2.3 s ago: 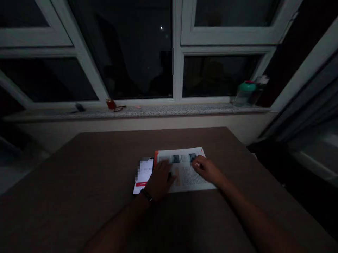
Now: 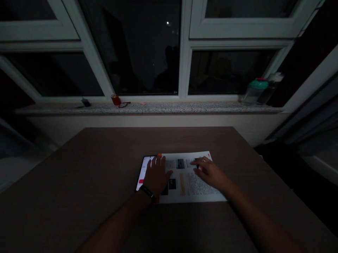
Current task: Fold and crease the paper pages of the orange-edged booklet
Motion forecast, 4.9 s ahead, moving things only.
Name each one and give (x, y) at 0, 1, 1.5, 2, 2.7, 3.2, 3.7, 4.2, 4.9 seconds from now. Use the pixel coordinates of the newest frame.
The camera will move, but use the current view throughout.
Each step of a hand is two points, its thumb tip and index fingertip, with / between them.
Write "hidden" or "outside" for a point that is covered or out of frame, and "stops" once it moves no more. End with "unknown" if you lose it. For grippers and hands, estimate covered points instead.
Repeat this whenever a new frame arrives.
left hand: (170, 170)/(165, 158) (169, 170)/(167, 156) (169, 165)/(168, 149) (172, 168)/(177, 163) (180, 175)/(183, 173) (184, 181)/(185, 180) (185, 185)/(188, 180) (178, 177)/(183, 168) (179, 179)/(183, 167)
right hand: (197, 169)/(191, 165) (197, 170)/(191, 165) (197, 169)/(191, 164) (197, 170)/(191, 164) (195, 172)/(189, 167) (192, 176)/(185, 168) (187, 183)/(182, 164) (192, 186)/(184, 171) (198, 183)/(192, 176)

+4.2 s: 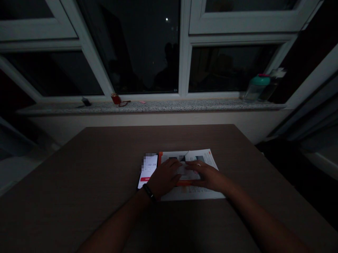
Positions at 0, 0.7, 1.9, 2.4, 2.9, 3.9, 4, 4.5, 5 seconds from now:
printed page with orange edge: (189, 174) (189, 175) (187, 178) (189, 181) (194, 184) (203, 187) (203, 188) (205, 187) (213, 189)
left hand: (179, 175)/(184, 166) (180, 176)/(184, 165) (175, 171)/(180, 164) (174, 173)/(180, 164) (173, 172)/(179, 164) (195, 179)/(192, 165) (195, 181)/(191, 165) (191, 178)/(191, 166) (188, 178)/(191, 166)
right hand: (193, 183)/(185, 169) (199, 181)/(193, 174) (183, 172)/(180, 157) (188, 176)/(184, 160) (196, 183)/(190, 164) (191, 167)/(188, 152) (190, 167)/(187, 153) (193, 172)/(189, 157) (203, 179)/(198, 160)

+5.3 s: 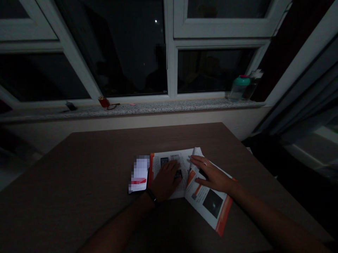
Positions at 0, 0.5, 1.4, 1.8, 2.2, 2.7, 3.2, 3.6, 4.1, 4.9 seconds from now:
printed page with orange edge: (205, 186) (210, 185) (210, 182) (210, 181) (208, 175) (211, 180) (217, 178) (223, 176) (223, 175) (230, 170)
left hand: (179, 178)/(182, 166) (179, 178)/(182, 166) (195, 191)/(194, 166) (193, 190)/(193, 167) (195, 188)/(193, 166) (193, 183)/(193, 167) (189, 182)/(192, 168) (189, 182)/(192, 168) (195, 181)/(198, 167) (200, 184)/(204, 171)
right hand: (198, 180)/(191, 161) (203, 181)/(197, 157) (201, 178)/(196, 154) (201, 177)/(197, 154) (194, 165)/(197, 148) (197, 169)/(200, 153) (208, 171)/(207, 156) (215, 168)/(211, 155) (205, 163)/(206, 151) (207, 158)/(208, 151)

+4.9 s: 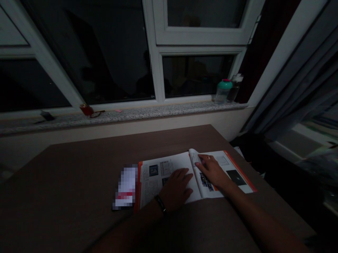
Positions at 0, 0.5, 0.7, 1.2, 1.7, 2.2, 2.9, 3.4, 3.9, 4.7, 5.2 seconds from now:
printed page with orange edge: (219, 174) (220, 170) (223, 169) (226, 170) (230, 171) (229, 171) (214, 170) (194, 170) (189, 170) (182, 176) (171, 181)
left hand: (191, 191)/(194, 177) (191, 191)/(194, 177) (191, 191)/(194, 177) (190, 190)/(194, 177) (190, 191)/(194, 177) (190, 191)/(193, 177) (185, 184)/(186, 170) (165, 185)/(170, 177) (160, 194)/(167, 182) (159, 192)/(163, 186) (151, 198)/(157, 188)
right hand: (197, 163)/(198, 156) (200, 165)/(199, 155) (203, 164)/(202, 154) (207, 163)/(207, 154) (211, 163)/(212, 154) (202, 173)/(203, 157) (191, 162)/(189, 159) (172, 171)/(171, 161) (175, 176)/(170, 164) (174, 183)/(168, 168) (183, 177)/(177, 165)

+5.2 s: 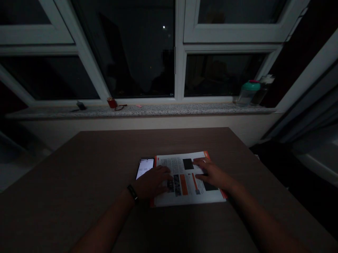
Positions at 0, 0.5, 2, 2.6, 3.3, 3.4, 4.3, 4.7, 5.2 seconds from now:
printed page with orange edge: (186, 178) (185, 178) (184, 178) (182, 184) (186, 188) (186, 190) (183, 198) stops
left hand: (167, 190)/(173, 182) (169, 184)/(173, 179) (172, 190)/(179, 175) (178, 193)/(181, 181) (176, 189)/(182, 175) stops
right hand: (198, 176)/(193, 163) (197, 177)/(191, 163) (194, 177)/(188, 167) (194, 175)/(187, 165) (196, 177)/(187, 167) (195, 178)/(186, 167) (198, 170)/(193, 161) stops

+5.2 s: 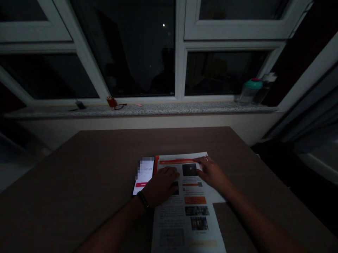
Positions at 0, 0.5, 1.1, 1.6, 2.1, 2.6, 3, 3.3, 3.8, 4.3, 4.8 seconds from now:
printed page with orange edge: (183, 200) (184, 200) (185, 200) (191, 198) (195, 195) (197, 189) (197, 186) (196, 187) (195, 179) (195, 179) (197, 180)
left hand: (177, 188)/(181, 177) (177, 189)/(181, 176) (178, 193)/(183, 178) (181, 196)/(186, 179) (181, 198)/(185, 178) (180, 194)/(184, 173) (179, 190)/(185, 175) (176, 189)/(184, 174) (176, 187)/(181, 171) stops
right hand: (199, 170)/(193, 161) (202, 167)/(195, 158) (203, 164)/(200, 164) (200, 167)/(196, 167) (197, 168)/(193, 167) (192, 172)/(187, 171) (192, 171)/(186, 170) (191, 171)/(185, 171) (191, 173)/(185, 173) (193, 174)/(186, 175) (195, 175)/(189, 178)

